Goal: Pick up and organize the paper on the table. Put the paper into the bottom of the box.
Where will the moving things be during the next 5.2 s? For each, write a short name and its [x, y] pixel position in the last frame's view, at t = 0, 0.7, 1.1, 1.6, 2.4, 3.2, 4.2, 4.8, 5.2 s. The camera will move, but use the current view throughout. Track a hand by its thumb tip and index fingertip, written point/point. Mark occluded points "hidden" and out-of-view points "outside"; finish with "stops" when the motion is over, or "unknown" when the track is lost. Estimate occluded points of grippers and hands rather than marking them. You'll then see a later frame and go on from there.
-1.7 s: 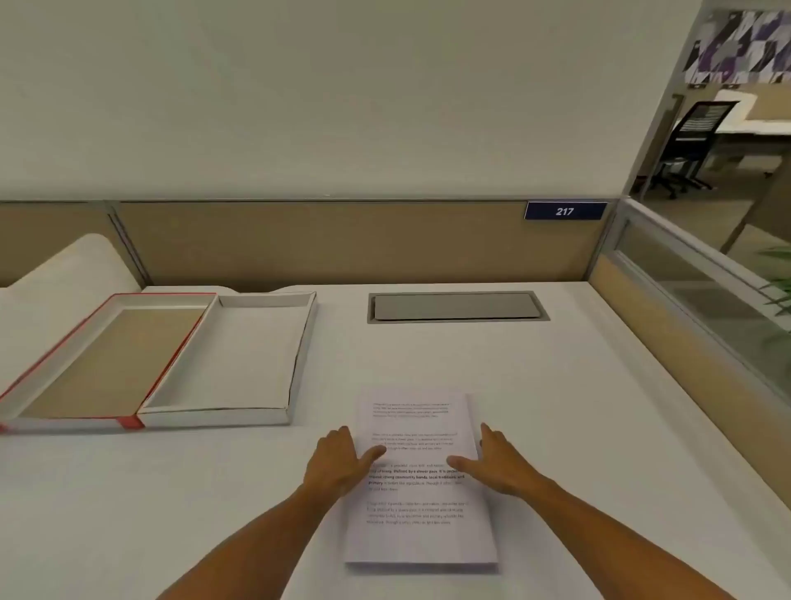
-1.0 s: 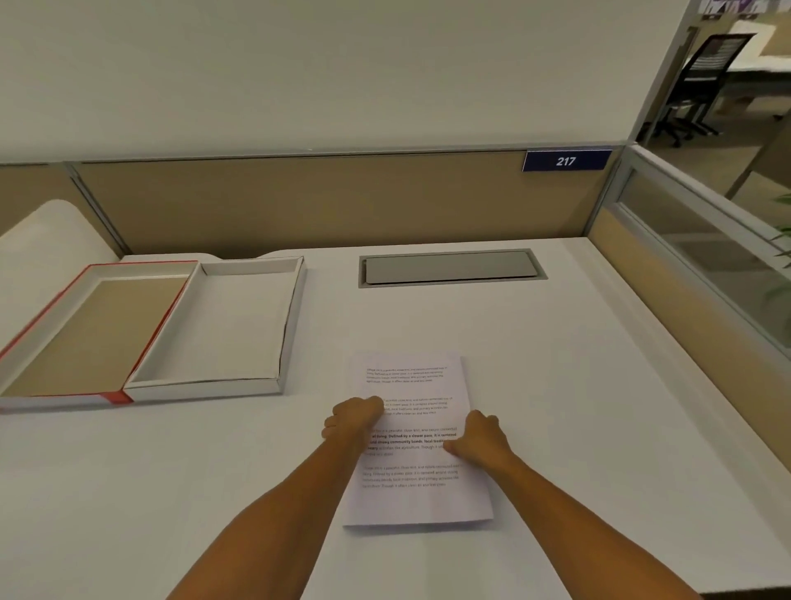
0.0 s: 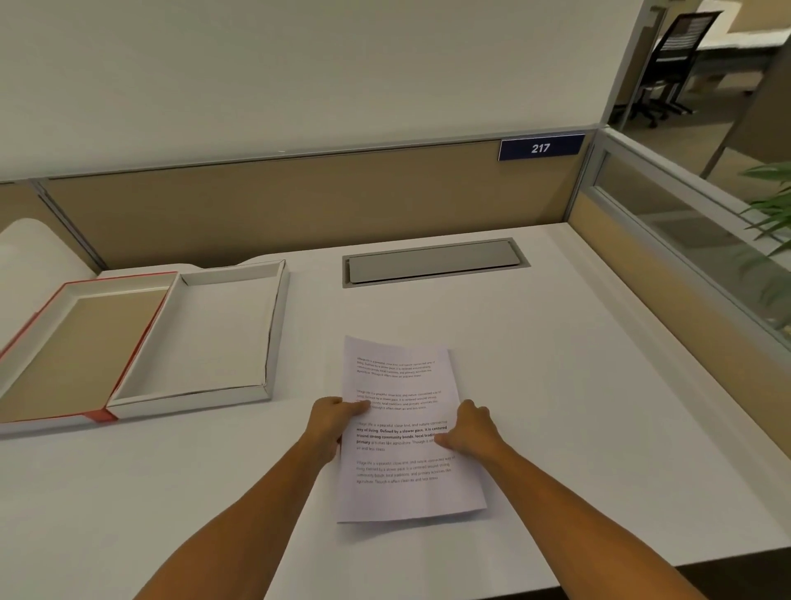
stack of printed white paper: [405, 428] [414, 407] [408, 390] [400, 400] [398, 399] [399, 393] [326, 376] [212, 306] [189, 292]
left hand: [372, 410]/[366, 409] [381, 394]/[374, 371] [366, 397]/[346, 367] [354, 393]/[331, 360] [345, 403]/[329, 376] [339, 414]/[340, 392] [280, 366]/[268, 361] [172, 300]/[169, 300] [152, 288]/[150, 289]
right hand: [429, 437]/[459, 415] [448, 389]/[451, 377] [440, 383]/[435, 375] [436, 392]/[440, 372] [450, 404]/[453, 369] [455, 403]/[446, 382] [375, 364]/[371, 359] [257, 286]/[249, 288] [224, 274]/[222, 277]

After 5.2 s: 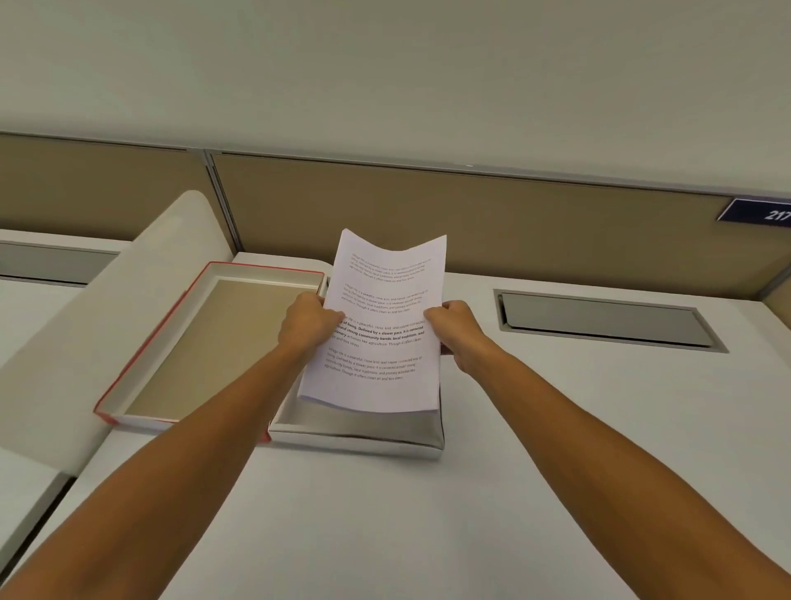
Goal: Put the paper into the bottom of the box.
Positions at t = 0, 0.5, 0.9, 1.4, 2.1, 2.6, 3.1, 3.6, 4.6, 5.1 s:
stack of printed white paper: [382, 324] [371, 337] [370, 347] [372, 352] [370, 354] [370, 355] [374, 356] [374, 357] stops
left hand: [343, 312]/[337, 310] [342, 322]/[331, 323] [339, 334]/[332, 337] [335, 346]/[327, 348] [337, 349]/[328, 348] [337, 356]/[320, 340] [350, 421]/[344, 346] [347, 419]/[335, 348] [272, 367]/[255, 353] [226, 419]/[193, 435]
right hand: [429, 314]/[421, 315] [399, 318]/[397, 323] [400, 334]/[398, 336] [410, 348]/[409, 348] [390, 340]/[410, 341] [387, 350]/[426, 330] [375, 306]/[386, 307] [353, 308]/[377, 294] [354, 315]/[360, 294] [300, 361]/[303, 332]

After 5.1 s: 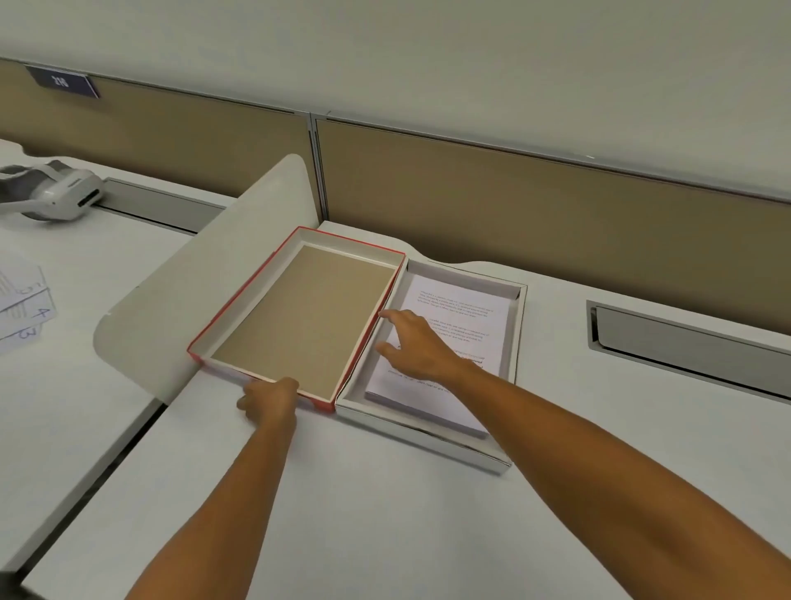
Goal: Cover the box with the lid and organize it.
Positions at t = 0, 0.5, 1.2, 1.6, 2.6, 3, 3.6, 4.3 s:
red box lid with gold border and white panel: [304, 315] [291, 302] [320, 260] [371, 265] [417, 296] [441, 322] [442, 341] [440, 350]
left hand: [296, 384]/[265, 392] [293, 357]/[273, 348] [320, 359]/[280, 343] [360, 377]/[324, 348] [339, 309]/[334, 311] [362, 317]/[360, 318] [370, 332]/[364, 335] [372, 338]/[365, 341]
right hand: [376, 343]/[382, 313] [375, 347]/[383, 314] [354, 214]/[345, 239] [385, 261]/[377, 245] [507, 340]/[490, 335] [505, 354]/[527, 346] [502, 370]/[529, 367] [501, 382]/[523, 379]

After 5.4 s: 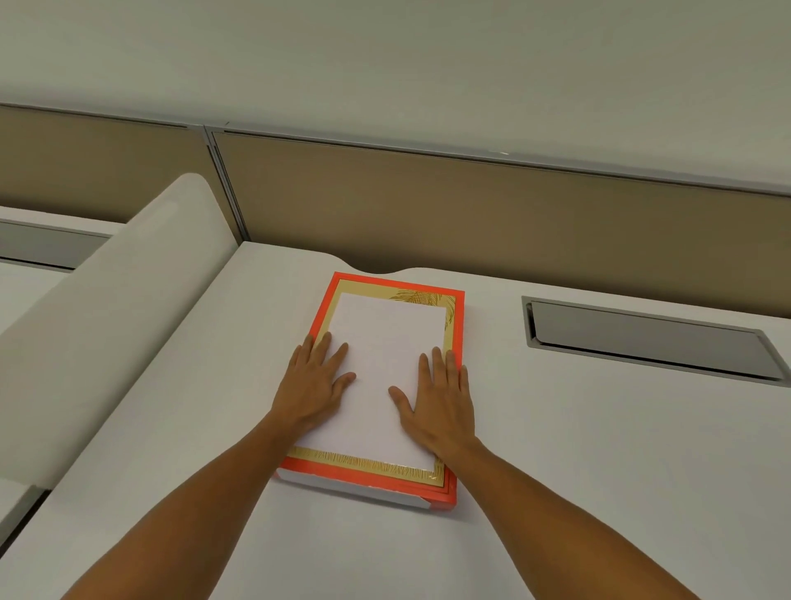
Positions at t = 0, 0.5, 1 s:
left hand: [352, 371]/[341, 340] [354, 373]/[343, 340] [371, 388]/[355, 353]
right hand: [394, 385]/[425, 350] [397, 387]/[426, 352] [415, 400]/[435, 362]

